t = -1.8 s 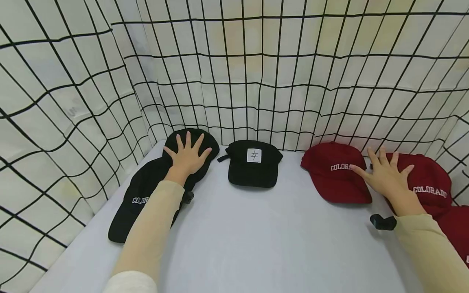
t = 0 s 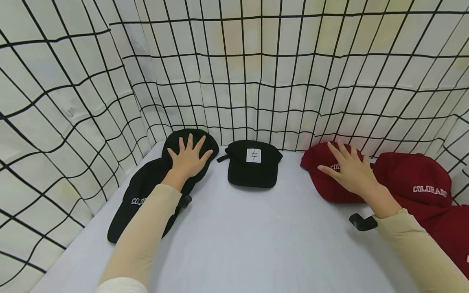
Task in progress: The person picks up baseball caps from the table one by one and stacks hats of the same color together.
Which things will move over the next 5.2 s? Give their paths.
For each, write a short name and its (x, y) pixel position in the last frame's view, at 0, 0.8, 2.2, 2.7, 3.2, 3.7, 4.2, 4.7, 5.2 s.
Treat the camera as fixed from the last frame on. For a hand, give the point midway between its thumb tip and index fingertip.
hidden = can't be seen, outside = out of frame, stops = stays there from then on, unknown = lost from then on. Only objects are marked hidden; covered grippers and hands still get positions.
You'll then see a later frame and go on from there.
right hand: (314, 155) (285, 159) (269, 159) (270, 165) (267, 168) (267, 166) stops

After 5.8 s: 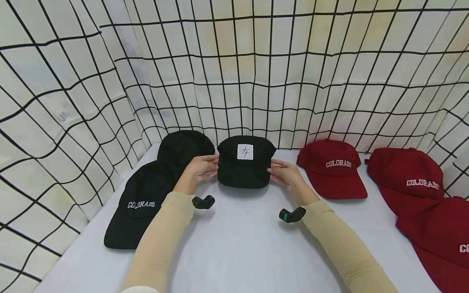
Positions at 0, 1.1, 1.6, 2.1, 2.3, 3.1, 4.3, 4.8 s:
black cap with white square patch: (245, 161) (245, 167) (242, 173) (242, 177) (242, 180) (240, 190) (233, 204) (230, 211)
left hand: (210, 161) (208, 166) (206, 170) (206, 173) (206, 174) (204, 181) (199, 193) (195, 199)
right hand: (261, 164) (263, 168) (261, 175) (261, 180) (262, 182) (262, 192) (256, 206) (253, 210)

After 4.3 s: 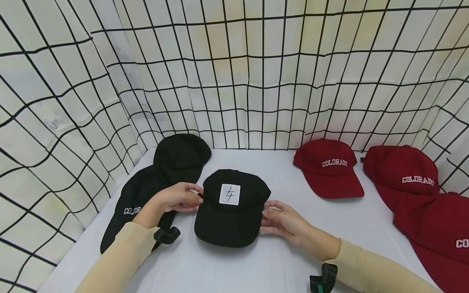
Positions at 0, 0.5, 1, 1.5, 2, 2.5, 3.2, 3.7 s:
black cap with white square patch: (230, 207) (227, 214) (225, 220) stops
left hand: (196, 197) (192, 203) (189, 209) (188, 212) (189, 213) (187, 206) (171, 180) (142, 173)
right hand: (253, 208) (251, 212) (252, 217) (252, 220) (254, 220) (257, 218) (242, 213) (209, 218)

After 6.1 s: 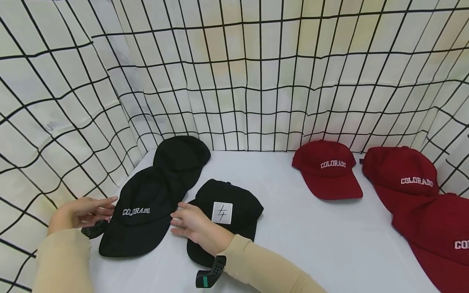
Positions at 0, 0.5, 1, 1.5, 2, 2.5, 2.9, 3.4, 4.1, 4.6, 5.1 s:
black COLORADO cap: (139, 211) (138, 212) (138, 211) (137, 205) (137, 197) (144, 187) (154, 181) (167, 174) (184, 169) (193, 167) (202, 164)
left hand: (110, 205) (108, 210) (109, 209) (107, 203) (104, 193) (109, 183) (120, 178) (132, 172) (147, 167) (156, 165) (163, 162)
right hand: (166, 209) (164, 209) (164, 208) (163, 202) (164, 195) (171, 185) (180, 179) (194, 171) (214, 168) (222, 168) (230, 167)

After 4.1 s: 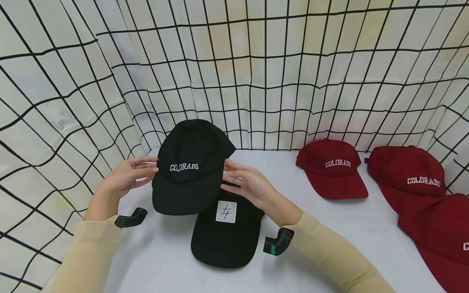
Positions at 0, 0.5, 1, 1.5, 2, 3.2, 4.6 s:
black COLORADO cap: (188, 168) (197, 166) (207, 163) (215, 163) (223, 170) (232, 182) (235, 192)
left hand: (152, 165) (160, 163) (167, 160) (173, 160) (181, 166) (192, 175) (197, 182)
right hand: (218, 166) (226, 167) (234, 166) (243, 168) (249, 175) (257, 188) (261, 199)

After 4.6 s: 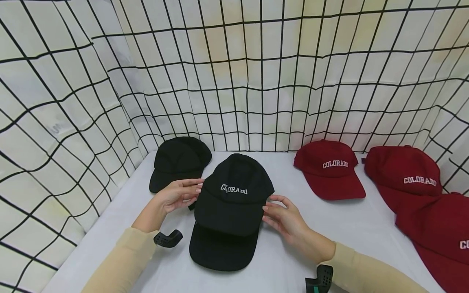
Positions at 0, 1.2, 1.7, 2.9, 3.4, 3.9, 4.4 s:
black COLORADO cap: (233, 194) (230, 203) (229, 204) (227, 209) stops
left hand: (195, 185) (193, 192) (192, 193) (192, 198) (192, 199) (191, 197) (181, 182)
right hand: (259, 201) (252, 213) (251, 216) (248, 221) (249, 220) (255, 216) (245, 203)

